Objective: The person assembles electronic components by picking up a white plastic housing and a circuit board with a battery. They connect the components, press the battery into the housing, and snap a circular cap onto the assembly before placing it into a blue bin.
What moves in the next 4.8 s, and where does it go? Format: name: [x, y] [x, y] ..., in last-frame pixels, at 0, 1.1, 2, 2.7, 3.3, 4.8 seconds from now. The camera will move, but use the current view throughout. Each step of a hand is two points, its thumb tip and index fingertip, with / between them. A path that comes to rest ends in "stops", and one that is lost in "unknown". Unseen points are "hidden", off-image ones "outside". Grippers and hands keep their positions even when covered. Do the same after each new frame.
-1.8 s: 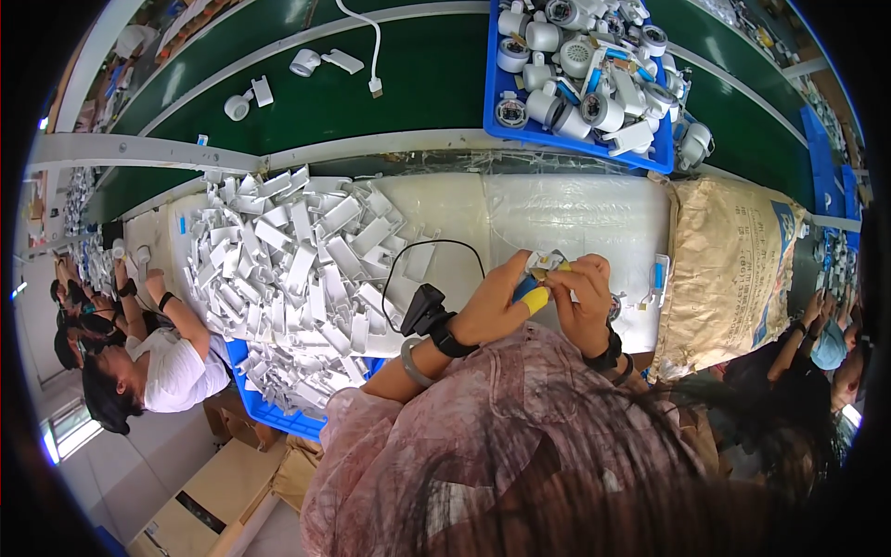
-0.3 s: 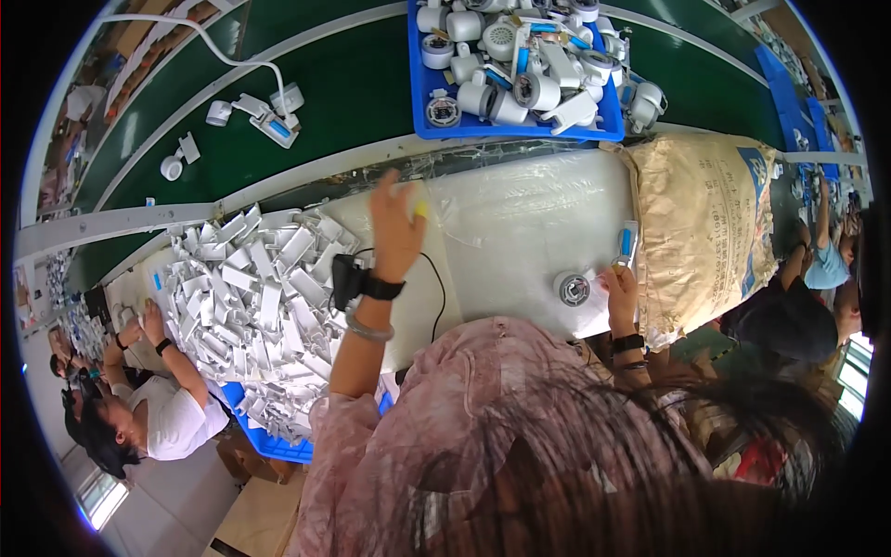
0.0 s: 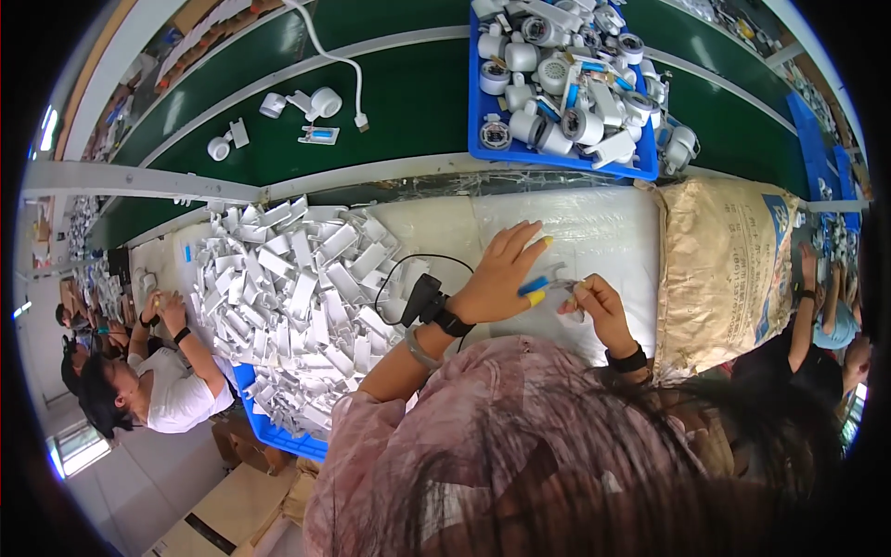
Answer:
white mini fan assembly with blue battery: [548, 285] [526, 274] [536, 282] [539, 280] [537, 285] [471, 229]
left hand: [537, 280]/[547, 239] [511, 278]/[516, 270] [525, 305]/[534, 275] [530, 301]/[541, 275] [532, 298]/[543, 274] [431, 215]/[441, 211]
right hand: [582, 290]/[577, 297] [551, 284]/[555, 278] [543, 297]/[545, 289] [546, 293]/[549, 287] [548, 295]/[549, 291] [586, 247]/[595, 228]

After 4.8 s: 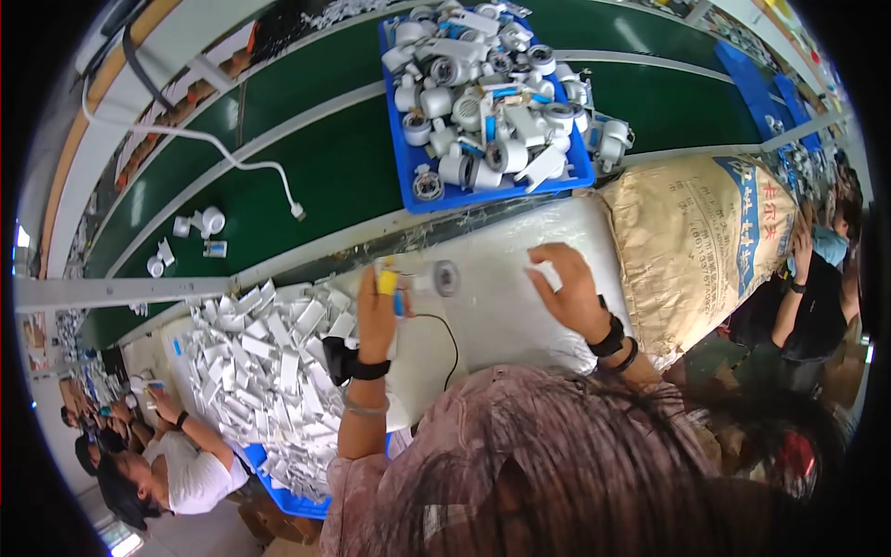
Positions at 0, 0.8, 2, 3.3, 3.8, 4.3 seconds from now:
white mini fan assembly with blue battery: [420, 284] [223, 282] stops
white mini fan assembly with blue battery: [613, 141] [594, 145] [493, 334] [463, 318] [485, 342] [519, 365]
left hand: [382, 280]/[391, 273] [459, 292]/[462, 273] [475, 306]/[477, 292] [466, 314]/[462, 289] [463, 343]/[485, 323] [514, 367]/[509, 345]
right hand: [532, 274]/[535, 254] [591, 131]/[604, 120] [517, 319]/[517, 318] [482, 334]/[474, 331] [521, 341]/[513, 338] [530, 338]/[522, 333]

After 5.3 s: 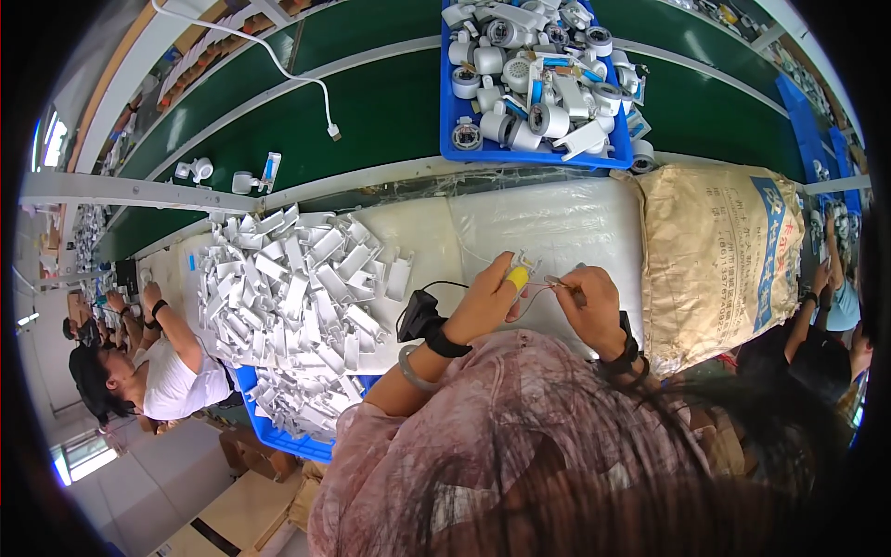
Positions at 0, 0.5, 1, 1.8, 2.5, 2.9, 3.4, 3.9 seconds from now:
white mini fan assembly with blue battery: [533, 276] [544, 272] [548, 275] [548, 274] [541, 267] [419, 193] [301, 111] [301, 111]
white mini fan assembly with blue battery: [640, 145] [640, 145] [640, 145] [640, 145] [640, 145] [640, 145] [640, 135] [603, 255]
left hand: [518, 282]/[525, 274] [526, 300]/[539, 279] [531, 304]/[536, 282] [531, 299]/[543, 284] [529, 288]/[539, 280] [379, 190]/[391, 185] [430, 214]/[425, 190] [547, 256]/[542, 213]
right hand: [557, 290]/[562, 285] [555, 293]/[558, 285] [553, 297]/[555, 291] [553, 294]/[556, 288] [549, 292]/[550, 287] [616, 191]/[622, 177] [638, 165]/[647, 136] [625, 247]/[586, 233]

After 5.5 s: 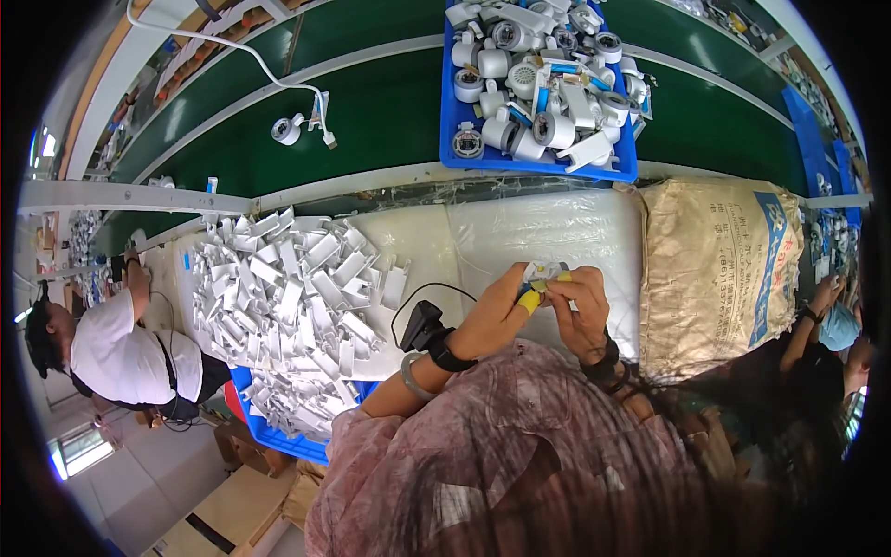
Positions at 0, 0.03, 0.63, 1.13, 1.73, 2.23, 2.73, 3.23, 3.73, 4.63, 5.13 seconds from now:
white mini fan assembly with blue battery: [542, 277] [541, 277] [541, 274] [544, 275] [496, 246] [269, 113] stops
white mini fan assembly with blue battery: [640, 100] [640, 100] [640, 100] [640, 100] [640, 100] [643, 103] [658, 134] [533, 285] [532, 274] [523, 297] [539, 270]
left hand: [527, 296]/[538, 277] [528, 296]/[538, 277] [531, 296]/[537, 281] [534, 302]/[542, 274] [457, 233]/[470, 232] [398, 207]/[391, 184] [476, 251]/[483, 232] [539, 296]/[522, 244] [527, 312]/[531, 279] [515, 293]/[524, 266] [517, 286]/[523, 265]
right hand: [551, 292]/[553, 284] [551, 291]/[553, 284] [552, 289]/[553, 285] [552, 292]/[552, 286] [578, 240]/[584, 230] [638, 127]/[646, 123] [673, 137]/[667, 137] [568, 279]/[551, 277] [557, 270]/[542, 268] [537, 305]/[522, 304] [554, 284]/[561, 271]

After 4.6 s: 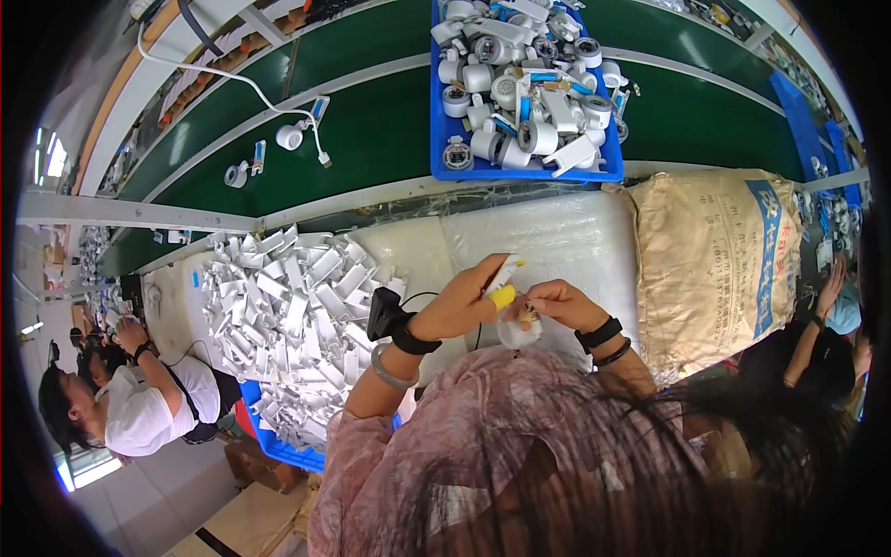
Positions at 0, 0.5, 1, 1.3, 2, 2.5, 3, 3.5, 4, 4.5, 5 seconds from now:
white mini fan assembly with blue battery: [512, 298] [520, 273] [516, 279] [513, 281] [511, 280] [495, 266] [355, 156] [287, 152] stops
white mini fan assembly with blue battery: [620, 117] [620, 117] [620, 117] [620, 117] [620, 117] [620, 117] [620, 117] [633, 114] [583, 248] [504, 315] [496, 333]
left hand: [505, 294]/[512, 269] [509, 289]/[513, 269] [521, 301]/[524, 271] [522, 303]/[525, 278] [525, 298]/[531, 280] [502, 286]/[507, 284] [364, 201]/[349, 182] [446, 257]/[449, 235] [532, 259]/[526, 208] [499, 300]/[504, 285] [490, 346]/[496, 336]
right hand: [530, 307]/[515, 307] [543, 284]/[548, 271] [538, 294]/[541, 286] [538, 294]/[540, 288] [544, 295]/[542, 289] [531, 296]/[531, 284] [626, 148]/[634, 129] [624, 131]/[640, 114] [631, 262]/[590, 229] [544, 332]/[521, 316] [526, 345]/[525, 333]

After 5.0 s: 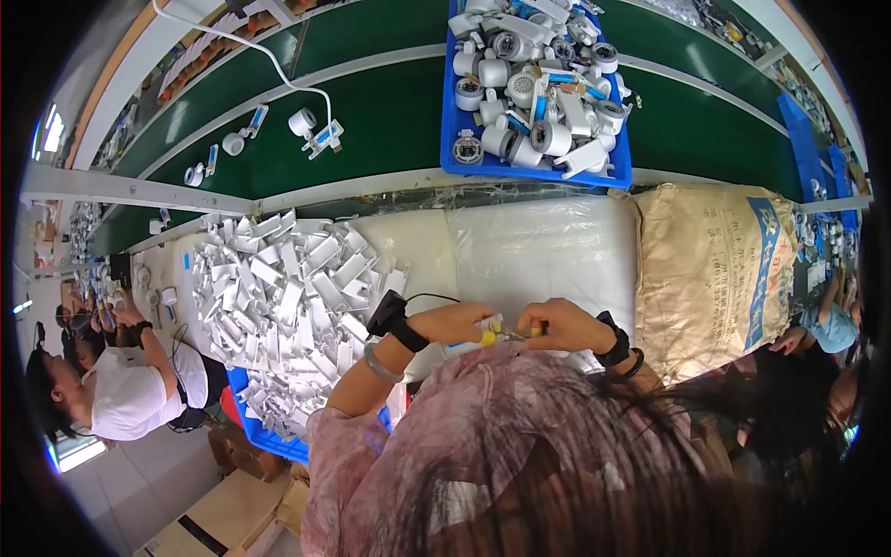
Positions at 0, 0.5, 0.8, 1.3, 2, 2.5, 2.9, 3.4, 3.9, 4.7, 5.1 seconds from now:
white mini fan assembly with blue battery: [501, 331] [510, 285] [526, 277] [535, 277] [536, 282] [530, 280] [490, 241] [354, 140] [324, 144] stops
white mini fan assembly with blue battery: [622, 89] [622, 89] [622, 89] [622, 89] [622, 89] [622, 89] [622, 89] [622, 89] [631, 106] [547, 271] [532, 287]
left hand: [491, 344]/[497, 335] [498, 282]/[508, 276] [512, 296]/[521, 274] [517, 308]/[532, 278] [527, 306]/[532, 284] [516, 297]/[524, 288] [460, 237]/[475, 233] [341, 175]/[325, 169] [463, 262]/[467, 245] [545, 311]/[551, 260] [525, 294]/[532, 279]
right hand: [527, 345]/[526, 333] [537, 297]/[540, 290] [537, 300]/[539, 293] [542, 297]/[544, 291] [546, 299]/[545, 294] [537, 299]/[537, 296] [600, 225]/[606, 209] [635, 117]/[641, 105] [645, 113]/[645, 109] [580, 270]/[566, 258] [553, 301]/[547, 275]

